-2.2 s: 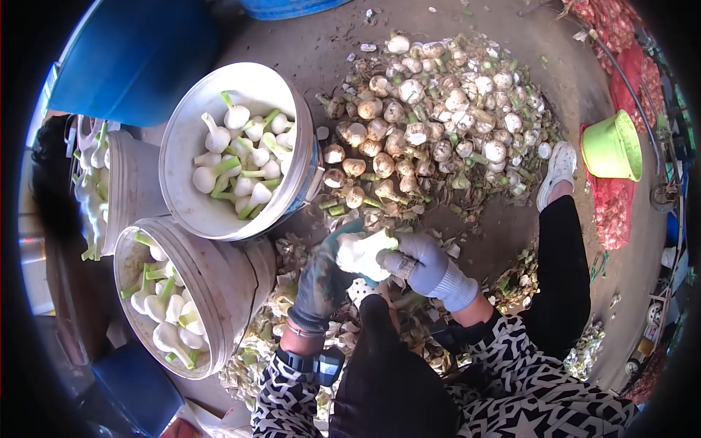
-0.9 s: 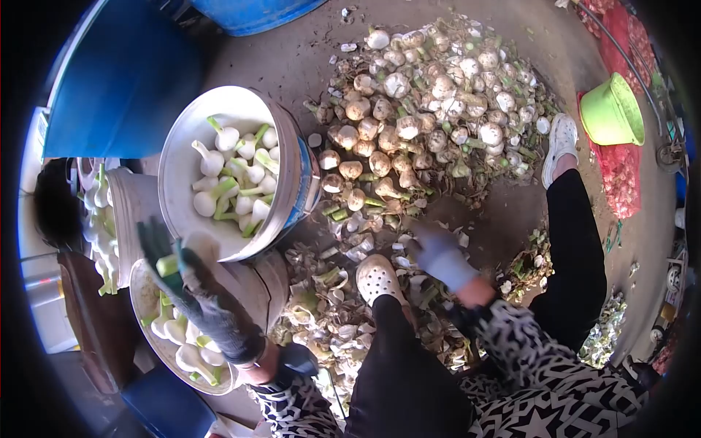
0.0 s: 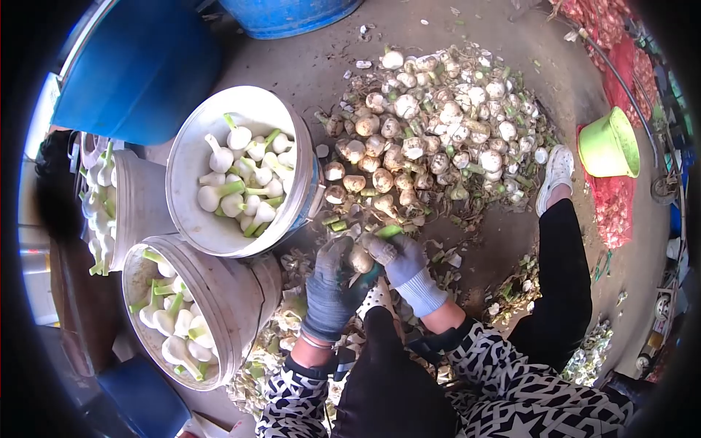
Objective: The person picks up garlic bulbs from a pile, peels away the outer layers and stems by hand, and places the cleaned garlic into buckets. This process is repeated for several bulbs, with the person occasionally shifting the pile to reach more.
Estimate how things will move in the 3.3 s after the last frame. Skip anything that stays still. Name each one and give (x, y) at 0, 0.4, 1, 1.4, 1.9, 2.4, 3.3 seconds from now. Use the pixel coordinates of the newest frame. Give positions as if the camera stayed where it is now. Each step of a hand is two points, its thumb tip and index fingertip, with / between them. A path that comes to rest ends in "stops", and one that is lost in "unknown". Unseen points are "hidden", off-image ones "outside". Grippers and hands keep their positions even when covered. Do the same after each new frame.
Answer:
garlic bulb with green stem: (363, 257) (354, 273) (339, 287) (342, 288) (354, 285) (348, 290) (223, 184)
left hand: (374, 269)/(347, 240) (349, 270)/(344, 246) (315, 274)/(336, 269) (306, 267)/(338, 259) (335, 284)/(345, 260) (325, 285)/(344, 263) (243, 273)/(298, 250)
right hand: (370, 243)/(370, 241) (382, 277)/(379, 288) (403, 276)/(400, 287) (372, 292)/(374, 291) (366, 285)/(380, 288) (360, 297)/(361, 306) (398, 225)/(401, 222)

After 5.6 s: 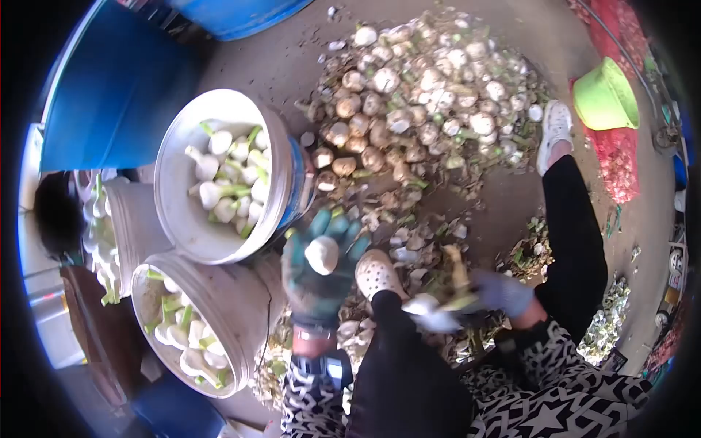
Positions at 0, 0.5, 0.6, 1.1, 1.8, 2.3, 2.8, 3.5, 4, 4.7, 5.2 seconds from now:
garlic bulb with thick green stem: (402, 172) (402, 172) (393, 189) (379, 229) (367, 224) (363, 225) (364, 231) (427, 211) (646, 78) hidden hidden
garlic bulb with green stem: hidden hidden hidden (452, 159) (452, 159) (452, 159) (452, 159) hidden hidden (475, 173) (403, 215)
left hand: (286, 238)/(320, 214) (346, 250)/(338, 209) (367, 244)/(351, 203) (392, 256)/(357, 216) (361, 253)/(361, 235) (349, 246)/(351, 231) (360, 255)/(371, 244) (348, 236)/(364, 225) (357, 266)/(356, 253) (405, 227)/(390, 200) (422, 238)/(391, 188)
right hand: (461, 305)/(449, 285) (417, 195)/(415, 180) (417, 203)/(414, 188) (389, 229)/(384, 226) (380, 266)/(375, 260) (385, 234)/(383, 243) (389, 237)/(388, 250) (423, 217)/(416, 227) (630, 86)/(626, 87) (483, 166)/(488, 164) (418, 202)/(414, 197)

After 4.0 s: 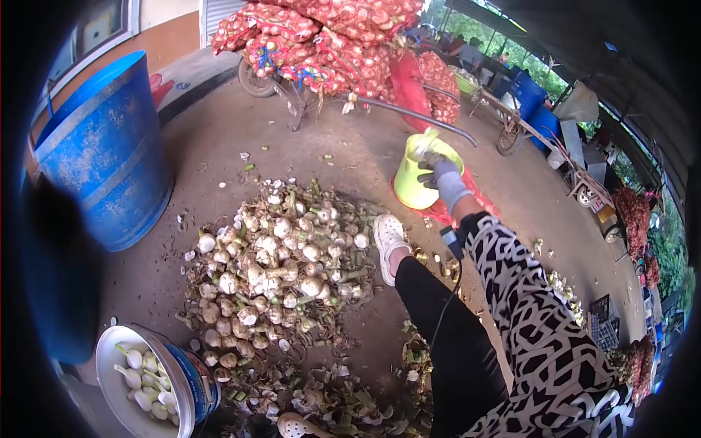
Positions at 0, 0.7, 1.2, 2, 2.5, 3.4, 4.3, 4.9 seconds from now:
garlic bulb with green stem: hidden (323, 326) (270, 387) (258, 414) (231, 414) hidden hidden hidden
garlic bulb with green stem: hidden (303, 323) (303, 323) (303, 323) (303, 323) (328, 338) (256, 413) (258, 423)
left hand: (266, 428)/(261, 420) (277, 394)/(259, 380) (282, 399)/(246, 375) (242, 419)/(243, 404) (205, 417)/(216, 403) unknown
right hand: (417, 164)/(416, 166) (323, 320)/(328, 315) (271, 376)/(271, 373) (287, 393)/(272, 392) outside/(349, 436) (317, 342)/(327, 339) (251, 406)/(255, 406) (255, 417)/(258, 423)

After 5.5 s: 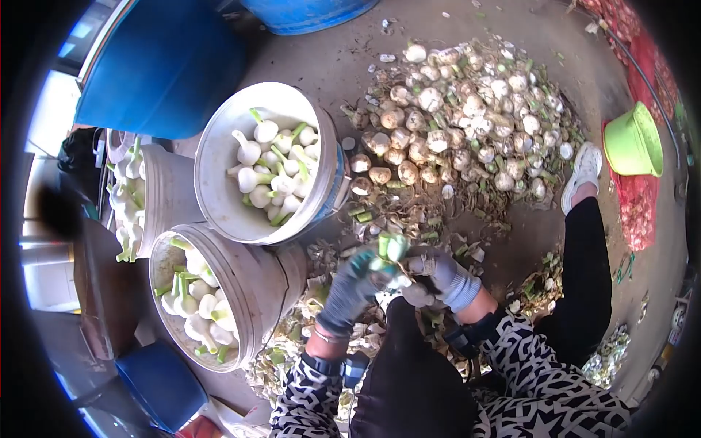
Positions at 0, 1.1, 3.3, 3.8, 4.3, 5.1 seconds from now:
garlic bulb with green stem: (387, 266) (366, 249) hidden hidden hidden hidden
garlic bulb with green stem: hidden hidden (370, 259) (239, 294) hidden hidden
small garlic bulb with long green stem: hidden hidden (429, 204) (429, 204) (403, 216) (400, 253)
left hand: (380, 268)/(381, 249) (353, 241)/(367, 233) (341, 228)/(377, 234) (229, 290)/(231, 270) (395, 257)/(371, 219) (404, 261)/(404, 243)
right hand: (414, 265)/(394, 267) (424, 302)/(415, 300) (461, 265)/(432, 269) (463, 282)/(465, 265) (407, 221)/(397, 211) (416, 253)/(416, 261)

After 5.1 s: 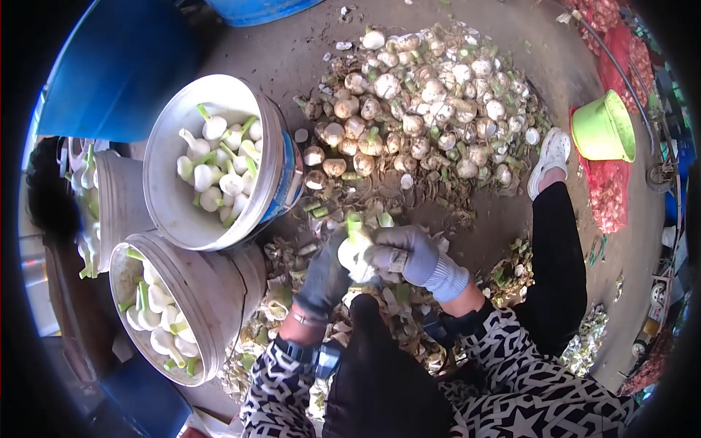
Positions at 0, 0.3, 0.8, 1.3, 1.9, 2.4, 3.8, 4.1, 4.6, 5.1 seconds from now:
small garlic bulb with long green stem: (355, 252) (360, 248) (355, 250) (333, 256) (339, 269) (301, 274) hidden hidden hidden hidden
garlic bulb with green stem: (370, 142) (370, 142) (370, 142) (370, 142) (370, 142) (370, 142) (358, 250) (341, 260) (338, 268) (300, 251)
left hand: (361, 259)/(361, 239) (344, 249)/(347, 230) (343, 260)/(346, 225) (305, 242)/(330, 229) (316, 257)/(337, 249) (260, 247)/(293, 217) (352, 247)/(346, 215) (316, 215)/(327, 211) (315, 236)/(335, 235) (271, 230)/(292, 205)
right hand: (373, 250)/(374, 259) (375, 236)/(365, 243) (376, 226)/(372, 222) (426, 276)/(415, 265) (345, 280)/(349, 278) (404, 286)/(401, 281) (382, 247)/(382, 259) (364, 263)/(365, 279) (405, 250)/(387, 264) (410, 313)/(413, 295)

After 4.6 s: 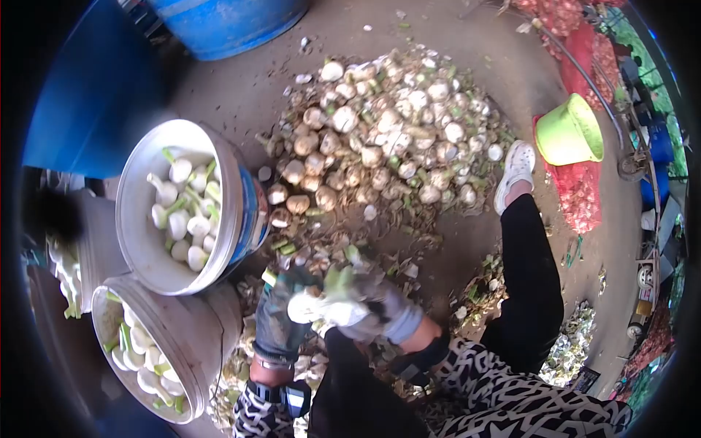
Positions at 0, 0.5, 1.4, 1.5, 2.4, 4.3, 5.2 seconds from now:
garlic bulb with green stem: (306, 306) (263, 296) (289, 278) (292, 278) (283, 298) hidden hidden
garlic bulb with long green stem: (325, 197) (325, 197) (325, 197) (325, 197) (325, 197) (316, 297) (283, 305)
left hand: (278, 279)/(298, 276) (237, 275)/(254, 250) (260, 270)/(282, 264) (265, 270)/(289, 264) (267, 306)/(259, 289) (296, 292)/(291, 271) (256, 303)/(279, 281)
right hand: (365, 287)/(349, 301) (381, 343)/(383, 325) (309, 312)/(320, 286) (300, 297)/(311, 283) (323, 276)/(328, 273) (334, 294)/(320, 302) (320, 315)/(328, 312)

